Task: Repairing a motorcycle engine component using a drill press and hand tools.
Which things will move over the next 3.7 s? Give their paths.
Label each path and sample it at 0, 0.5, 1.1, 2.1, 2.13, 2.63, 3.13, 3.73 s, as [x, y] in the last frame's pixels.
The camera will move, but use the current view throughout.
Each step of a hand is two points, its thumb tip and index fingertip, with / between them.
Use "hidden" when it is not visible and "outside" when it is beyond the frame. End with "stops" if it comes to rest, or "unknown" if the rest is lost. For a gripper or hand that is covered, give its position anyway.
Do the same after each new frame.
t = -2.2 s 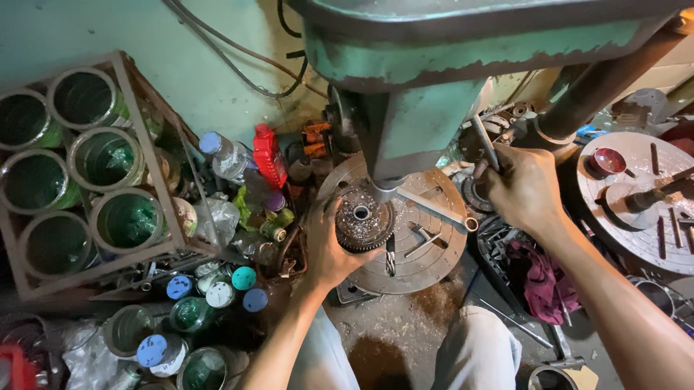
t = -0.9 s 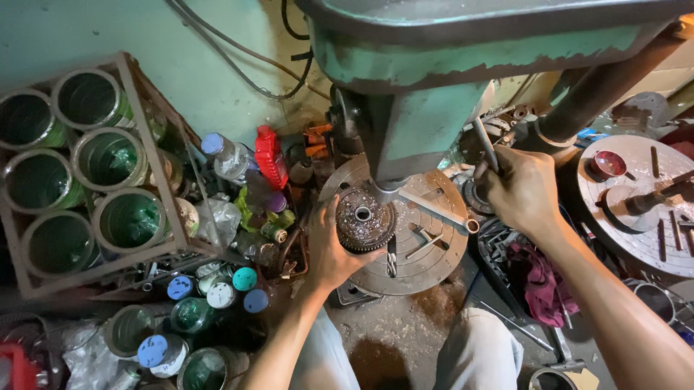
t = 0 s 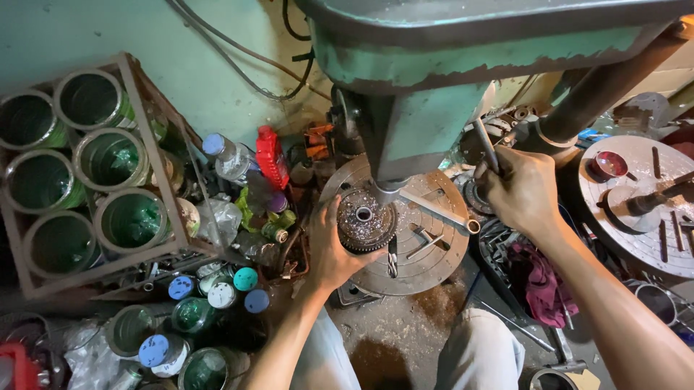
clutch gear covered in metal shavings: [367, 221] [366, 220] [359, 225] [347, 257] [348, 255] [352, 250] [374, 273] [488, 306]
combination wrench: [438, 210] [438, 210] [426, 197] [451, 197] [454, 195] [503, 238] stops
drill press feed lever with black knob: [492, 156] [491, 156] [644, 104] stops
left hand: [387, 253]/[340, 197] [386, 254]/[340, 197] [375, 252]/[332, 200] [365, 280]/[314, 228] [365, 279]/[313, 227] [371, 276]/[319, 224] [383, 297]/[336, 240] [471, 338]/[436, 260]
right hand: [485, 174]/[500, 187] [483, 178]/[495, 187] [432, 203]/[431, 191] [445, 202]/[443, 192] [445, 203]/[444, 191] [356, 67]/[325, 53] [356, 187]/[332, 154] [505, 316]/[491, 310]

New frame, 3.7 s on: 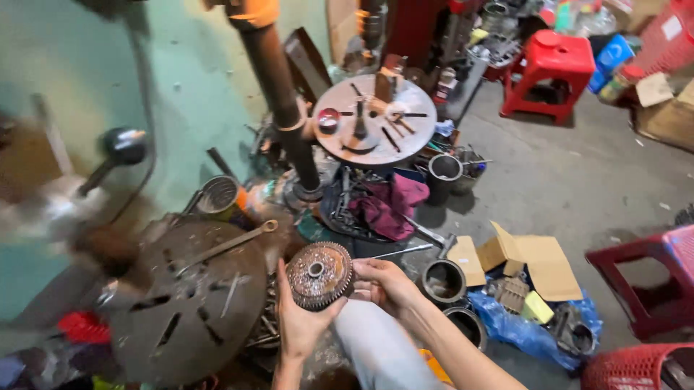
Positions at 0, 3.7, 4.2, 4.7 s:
clutch gear covered in metal shavings: [320, 275] [383, 293] stops

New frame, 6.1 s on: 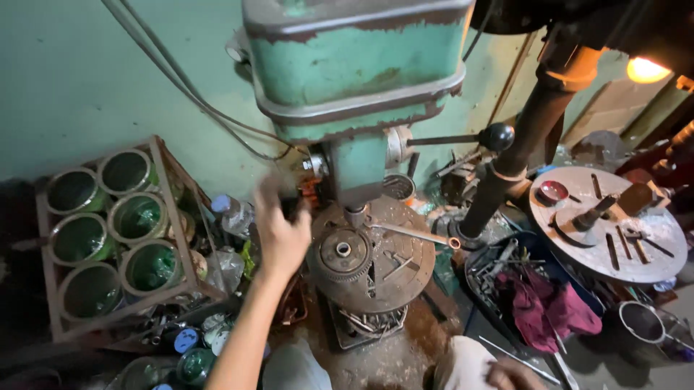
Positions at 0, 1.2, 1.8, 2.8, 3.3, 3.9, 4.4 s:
drill press feed lever with black knob: [457, 139] [444, 173] [441, 177] [439, 183] [440, 185] stops
left hand: [310, 202]/[284, 171] [366, 285]/[330, 237] stops
right hand: [504, 358]/[501, 349] [451, 193]/[447, 206] [454, 200]/[439, 205] [456, 204]/[433, 210] [452, 207]/[435, 211] [445, 206]/[433, 207] [446, 209]/[433, 210]

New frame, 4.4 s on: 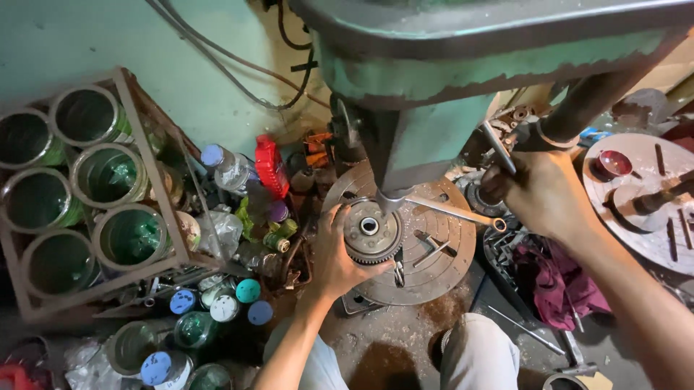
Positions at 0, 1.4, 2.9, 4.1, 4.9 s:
combination wrench: [454, 211] [454, 211] [454, 211] [454, 211] [440, 195]
drill press feed lever with black knob: [503, 155] [501, 160] [501, 160] [501, 162] [575, 100]
left hand: [392, 259]/[348, 204] [390, 260]/[349, 206] [393, 261]/[349, 205] [393, 261]/[350, 208] [377, 257]/[336, 203]
right hand: [512, 183]/[491, 182] [511, 186]/[490, 188] [509, 188]/[488, 181] [508, 189]/[487, 184] [448, 200]/[446, 185]

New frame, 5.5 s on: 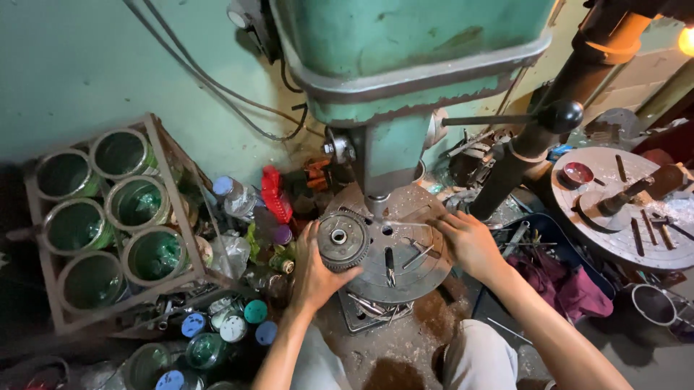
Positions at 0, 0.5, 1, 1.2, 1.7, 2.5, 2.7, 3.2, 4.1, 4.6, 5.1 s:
grey metal clutch gear: [343, 239] [362, 242] [364, 241] [365, 241] [362, 242] stops
drill press feed lever with black knob: [504, 119] [504, 119] [504, 119] [514, 125] [482, 151] [471, 169] [473, 169] [469, 168] [470, 172] [466, 174] [464, 174]
left hand: [360, 270]/[320, 221] [376, 273]/[336, 222] [385, 272]/[339, 219] [384, 271]/[340, 219] [380, 268]/[337, 220] [379, 269]/[339, 222] [379, 269]/[339, 222] [379, 267]/[339, 223] [383, 271]/[341, 223] stops
right hand: [441, 231]/[434, 228] [416, 223]/[418, 213] [602, 81]/[572, 103] [526, 125]/[536, 131] [485, 178]/[482, 193] [480, 197]/[463, 200] [479, 195]/[464, 202] [478, 195]/[463, 196] [470, 202]/[469, 200] stops

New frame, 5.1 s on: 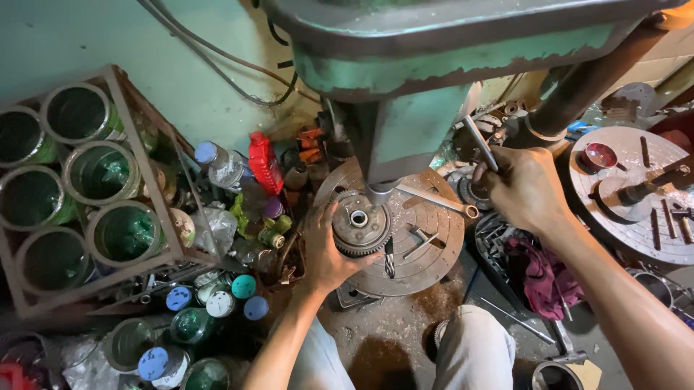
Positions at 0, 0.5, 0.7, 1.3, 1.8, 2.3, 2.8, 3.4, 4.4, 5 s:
grey metal clutch gear: [360, 223] [361, 221] [362, 221] [362, 219] [360, 222] [360, 223] [361, 222] [361, 222] [362, 224] [341, 230]
combination wrench: [436, 199] [436, 199] [436, 199] [436, 199] [436, 199] [436, 199] [436, 199] [436, 199] [436, 199] [424, 184]
drill press feed lever with black knob: [486, 153] [492, 146] [501, 143] [490, 149] [487, 153] [487, 154] [487, 153] [487, 154] [562, 103] [562, 103]
left hand: [383, 257]/[339, 203] [380, 250]/[337, 200] [380, 250]/[339, 200] [380, 250]/[337, 200] [380, 251]/[335, 201] [381, 252]/[337, 200] [380, 251]/[336, 201] [380, 251]/[336, 201] [382, 253]/[338, 203] [363, 260]/[319, 208]
right hand: [489, 183]/[490, 185] [494, 180]/[483, 186] [501, 175]/[494, 184] [496, 179]/[481, 178] [499, 181]/[478, 178] [496, 181]/[477, 173] [494, 179]/[477, 175] [498, 180]/[481, 171] [535, 144]/[510, 146] [428, 199]/[428, 177]

